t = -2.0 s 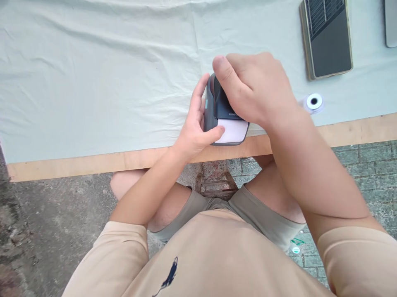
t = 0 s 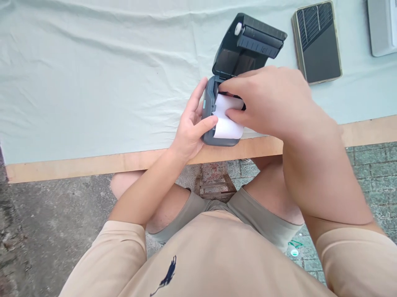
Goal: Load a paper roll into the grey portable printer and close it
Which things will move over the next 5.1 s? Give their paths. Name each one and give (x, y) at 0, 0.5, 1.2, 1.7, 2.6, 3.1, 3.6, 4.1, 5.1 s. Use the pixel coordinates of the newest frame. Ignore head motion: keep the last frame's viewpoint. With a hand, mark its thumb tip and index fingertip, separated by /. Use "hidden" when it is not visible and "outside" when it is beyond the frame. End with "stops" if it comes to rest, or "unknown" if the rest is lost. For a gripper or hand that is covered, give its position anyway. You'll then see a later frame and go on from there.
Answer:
paper roll with wide black core: (229, 111) (325, 42) (298, 77) stops
paper roll with small core: (299, 109) (299, 109) (300, 106) (319, 88) (226, 108) (225, 104) (230, 105) (229, 132) (229, 130)
left hand: (215, 121)/(207, 78) (212, 112)/(203, 78) (212, 110)/(201, 78) (213, 112)/(201, 78) (217, 116)/(209, 79) (226, 126)/(210, 76) (224, 127)/(210, 78) (224, 137)/(215, 80) (199, 95)/(216, 92)
right hand: (238, 106)/(233, 106) (309, 66)/(323, 40) (283, 119)/(284, 106) (294, 105)/(290, 90) (230, 109)/(230, 99) (234, 114)/(241, 114) unknown

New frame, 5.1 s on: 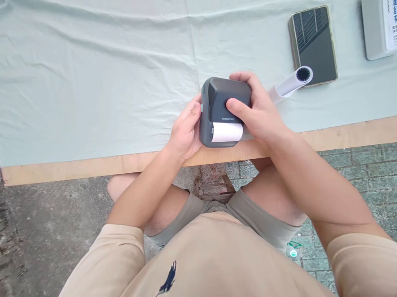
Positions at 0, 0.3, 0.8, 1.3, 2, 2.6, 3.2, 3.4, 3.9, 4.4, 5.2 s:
paper roll with wide black core: (293, 83) (293, 83) (293, 83) (293, 83) (293, 83) (293, 83) (293, 82) (310, 64) (229, 105) (222, 108) (227, 129)
paper roll with small core: (227, 132) (227, 131) (225, 106) (232, 112) (246, 106) (302, 109) stops
left hand: (198, 97)/(215, 94) (200, 97)/(218, 102) (200, 97)/(209, 104) (218, 109)/(223, 99) (218, 108)/(220, 103) (217, 105)/(220, 101) (216, 106)/(221, 102) (218, 108)/(220, 102) (217, 108)/(218, 104) (215, 110)/(217, 100) (227, 128)/(215, 97)
right hand: (224, 102)/(226, 81) (228, 105)/(226, 81) (251, 88)/(265, 78) (230, 108)/(229, 103) (245, 115)/(250, 106) (288, 126)/(298, 110) (290, 91)/(288, 71) (302, 67)/(304, 55) (227, 114)/(230, 101) (221, 119)/(230, 122) (243, 98)/(243, 70)

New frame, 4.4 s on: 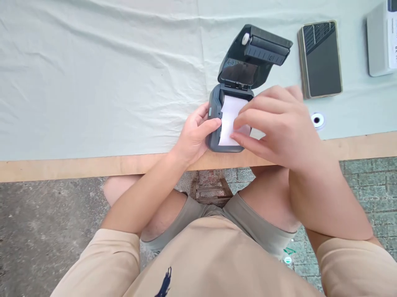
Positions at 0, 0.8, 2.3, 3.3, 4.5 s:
paper roll with wide black core: (234, 116) (236, 136) (232, 126) (237, 123) (311, 100)
paper roll with small core: (315, 121) (315, 121) hidden hidden (298, 120)
left hand: (225, 116)/(225, 105) (236, 135)/(223, 102) (208, 97)/(221, 105) (231, 119)/(229, 105) (229, 104)/(232, 106)
right hand: (229, 126)/(238, 129) (255, 106)/(258, 78) (252, 109)/(274, 100) (248, 122)/(241, 117) (299, 134)/(300, 114)

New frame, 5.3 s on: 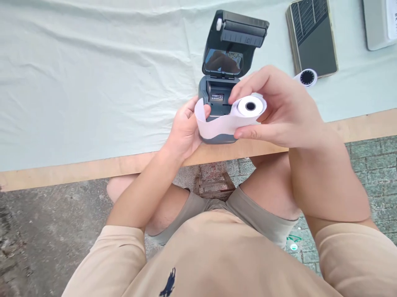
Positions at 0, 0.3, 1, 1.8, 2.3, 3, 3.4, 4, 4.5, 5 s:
paper roll with small core: (247, 110) (230, 107) (221, 106) (220, 136) (218, 133) (221, 131) (218, 128) (223, 107) (281, 67) (363, 80)
left hand: (214, 99)/(216, 99) (214, 98)/(216, 100) (214, 106)/(214, 96) (221, 132)/(212, 98) (210, 115)/(209, 96) (194, 93)/(212, 95) (194, 93)/(205, 96) (213, 113)/(211, 88) (207, 101)/(209, 92) (203, 98)/(209, 91)
right hand: (228, 136)/(236, 107) (229, 117)/(235, 94) (220, 126)/(224, 127) (226, 103)/(228, 70) (217, 114)/(221, 72) (229, 99)/(219, 74) (231, 114)/(245, 74) (228, 106)/(216, 95) (258, 95)/(247, 74) (343, 92)/(370, 75)

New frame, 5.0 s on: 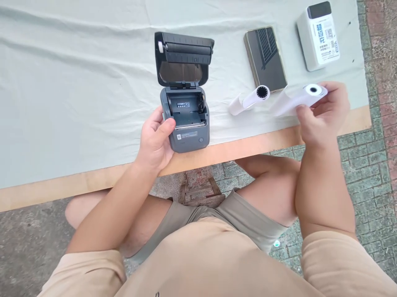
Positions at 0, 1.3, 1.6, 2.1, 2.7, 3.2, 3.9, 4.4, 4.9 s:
grey portable printer: (185, 116) (185, 118) (187, 120) (185, 122) (191, 121) (190, 122) (192, 120) (193, 122) (198, 127)
paper roll with wide black core: (253, 98) (281, 80) (191, 120) (182, 124) (189, 144) (188, 145) (191, 143) (193, 121) (204, 127)
paper roll with small core: (303, 97) hidden (275, 107) stops
left hand: (170, 114)/(179, 105) (174, 115)/(179, 108) (175, 118)/(182, 109) (174, 121)/(181, 110) (188, 138)/(182, 111) (179, 127)/(181, 110) (163, 107)/(177, 115) (176, 119)/(186, 108) (186, 125)/(185, 103)
right hand: (291, 105)/(308, 93) (224, 118)/(226, 104) (187, 128)/(195, 111) (180, 130)/(194, 129) (220, 99)/(221, 67) (189, 134)/(194, 87) (194, 142)/(194, 83) (203, 110)/(196, 96) (210, 127)/(203, 122)

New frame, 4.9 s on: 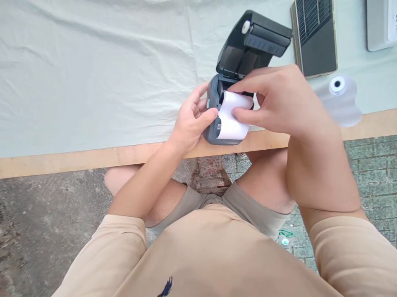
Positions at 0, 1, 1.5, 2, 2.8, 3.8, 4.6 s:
paper roll with wide black core: (236, 109) (275, 90) stops
paper roll with small core: (330, 89) (330, 89) (327, 89) (352, 71) (233, 93) (229, 104) (230, 126)
left hand: (220, 103)/(216, 83) (214, 99)/(201, 76) (218, 101)/(205, 77) (216, 99)/(205, 77) (216, 100)/(210, 81) (219, 130)/(211, 75) (217, 134)/(209, 75)
right hand: (241, 110)/(234, 104) (344, 90)/(375, 66) (318, 102)/(339, 83) (320, 90)/(357, 53) (246, 98)/(231, 88) (258, 94)/(287, 14) (249, 98)/(244, 92)

